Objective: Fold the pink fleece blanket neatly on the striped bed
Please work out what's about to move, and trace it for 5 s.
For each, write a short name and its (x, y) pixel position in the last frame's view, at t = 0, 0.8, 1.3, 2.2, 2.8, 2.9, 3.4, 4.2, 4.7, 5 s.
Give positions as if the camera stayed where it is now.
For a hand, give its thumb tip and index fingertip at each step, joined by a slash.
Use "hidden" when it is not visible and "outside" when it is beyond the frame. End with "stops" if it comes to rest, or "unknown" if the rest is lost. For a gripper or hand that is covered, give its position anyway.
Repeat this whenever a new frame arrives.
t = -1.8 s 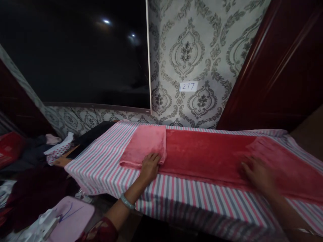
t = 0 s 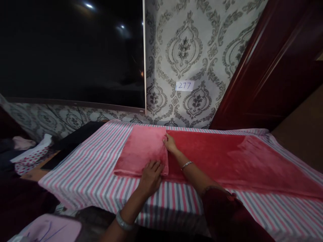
pink fleece blanket: (204, 158) (201, 156) (201, 156) (201, 156) (201, 156) (201, 156) (201, 156) (201, 156) (189, 151) (188, 150)
left hand: (157, 176)/(164, 167) (142, 159)/(137, 149) (148, 134)/(145, 129) (144, 142)/(142, 137) (143, 148)/(141, 141) (142, 152)/(141, 143) (140, 159)/(139, 147) (162, 148)/(161, 141) (171, 147)/(170, 141) (170, 148)/(169, 142)
right hand: (163, 140)/(164, 132) (155, 147)/(159, 141) (156, 135)/(157, 129) (152, 143)/(156, 135) (153, 151)/(157, 143) (152, 157)/(156, 146) (152, 167)/(155, 154) (217, 166)/(216, 156) (317, 187)/outside (310, 181)/outside

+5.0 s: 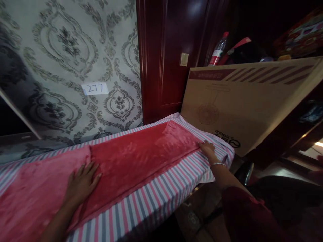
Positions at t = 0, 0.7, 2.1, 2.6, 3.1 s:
pink fleece blanket: (116, 166) hidden (111, 163) (110, 161) (104, 166)

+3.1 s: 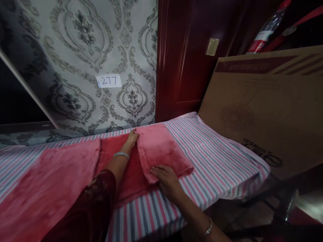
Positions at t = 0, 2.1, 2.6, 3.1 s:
left hand: (140, 136)/(138, 129) (142, 140)/(139, 131) (134, 139)/(131, 129) (134, 139)/(130, 130)
right hand: (161, 179)/(149, 173) (156, 186)/(146, 170) (147, 181)/(139, 173) (134, 183)/(135, 183)

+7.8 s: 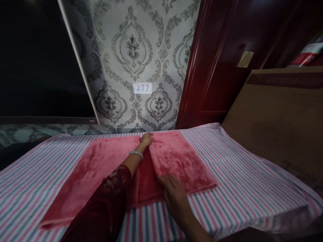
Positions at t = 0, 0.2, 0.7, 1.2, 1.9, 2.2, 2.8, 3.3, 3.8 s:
left hand: (155, 137)/(153, 136) (153, 138)/(152, 136) (166, 153)/(163, 143) (175, 142)/(172, 135) (166, 142)/(161, 136) (163, 142)/(158, 136) (163, 143)/(159, 136) (153, 139)/(153, 135) (150, 174)/(146, 160)
right hand: (167, 190)/(156, 178) (160, 192)/(155, 179) (172, 173)/(172, 159) (175, 155)/(178, 146) (176, 156)/(178, 147) (176, 156)/(178, 147) (157, 192)/(150, 171) (157, 189)/(151, 171) (156, 187)/(152, 170)

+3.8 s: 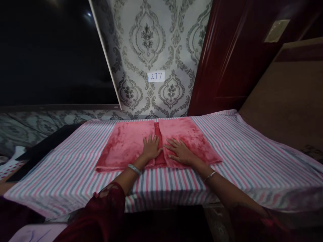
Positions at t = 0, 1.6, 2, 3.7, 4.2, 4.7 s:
pink fleece blanket: (159, 143) (159, 145) (159, 145) (177, 134) (179, 143) (182, 144)
left hand: (162, 149)/(159, 139) (108, 152)/(102, 148) (109, 153)/(100, 144) (166, 95)/(164, 97) (184, 119)/(182, 117) (182, 116)/(179, 118)

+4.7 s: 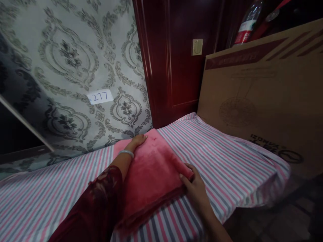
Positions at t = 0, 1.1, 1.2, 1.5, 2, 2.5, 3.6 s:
pink fleece blanket: (150, 175) (144, 170) (141, 169) (128, 174) (91, 157) (86, 180) (96, 221)
left hand: (147, 135)/(145, 138) (137, 126)/(134, 127) unknown
right hand: (180, 174)/(182, 165) (177, 168)/(176, 152) (179, 165)/(176, 145) (183, 154)/(171, 124) (143, 126)/(128, 107) (139, 163)/(126, 153) (162, 208)/(162, 197)

